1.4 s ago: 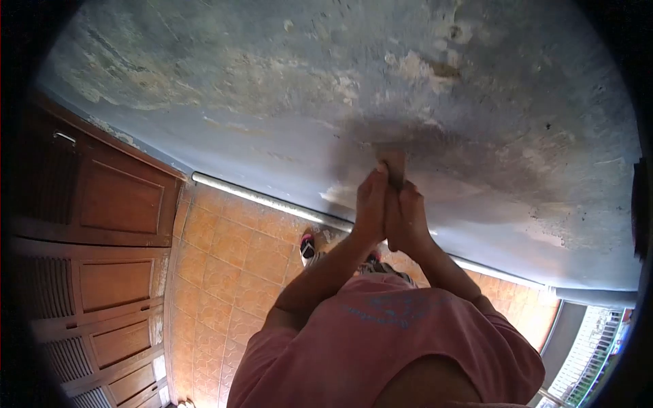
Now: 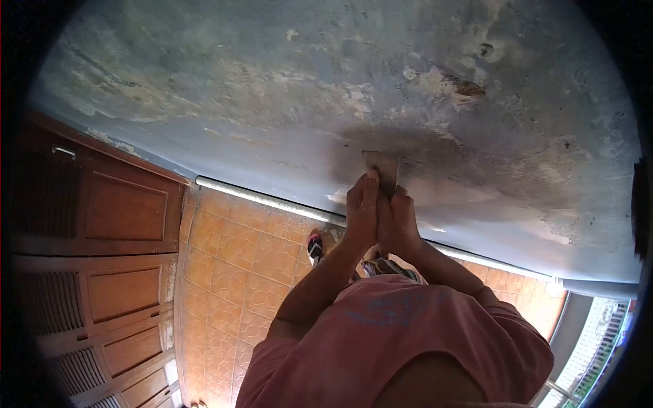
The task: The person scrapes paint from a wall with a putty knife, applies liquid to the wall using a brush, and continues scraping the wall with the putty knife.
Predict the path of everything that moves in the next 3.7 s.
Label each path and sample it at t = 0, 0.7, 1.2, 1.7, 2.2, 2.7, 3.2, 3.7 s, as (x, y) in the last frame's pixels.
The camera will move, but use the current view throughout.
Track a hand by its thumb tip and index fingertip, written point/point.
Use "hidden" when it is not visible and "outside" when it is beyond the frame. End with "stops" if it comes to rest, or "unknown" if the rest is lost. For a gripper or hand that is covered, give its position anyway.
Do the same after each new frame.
metal putty knife: (384, 173) (361, 187) (359, 189) (352, 186) (367, 195) (402, 212) (394, 213) (386, 213)
left hand: (373, 180)/(386, 186) (352, 191)/(362, 193) (350, 206)/(359, 204) (344, 203)/(353, 199) (358, 208)/(370, 211) (398, 220)/(406, 226) (390, 218)/(394, 223) (382, 217)/(387, 219)
right hand: (374, 213)/(378, 188) (372, 209)/(380, 203) (341, 211)/(368, 201) (336, 206)/(361, 195) (359, 221)/(378, 211) (394, 228)/(389, 226) (387, 224)/(382, 228) (378, 224)/(371, 227)

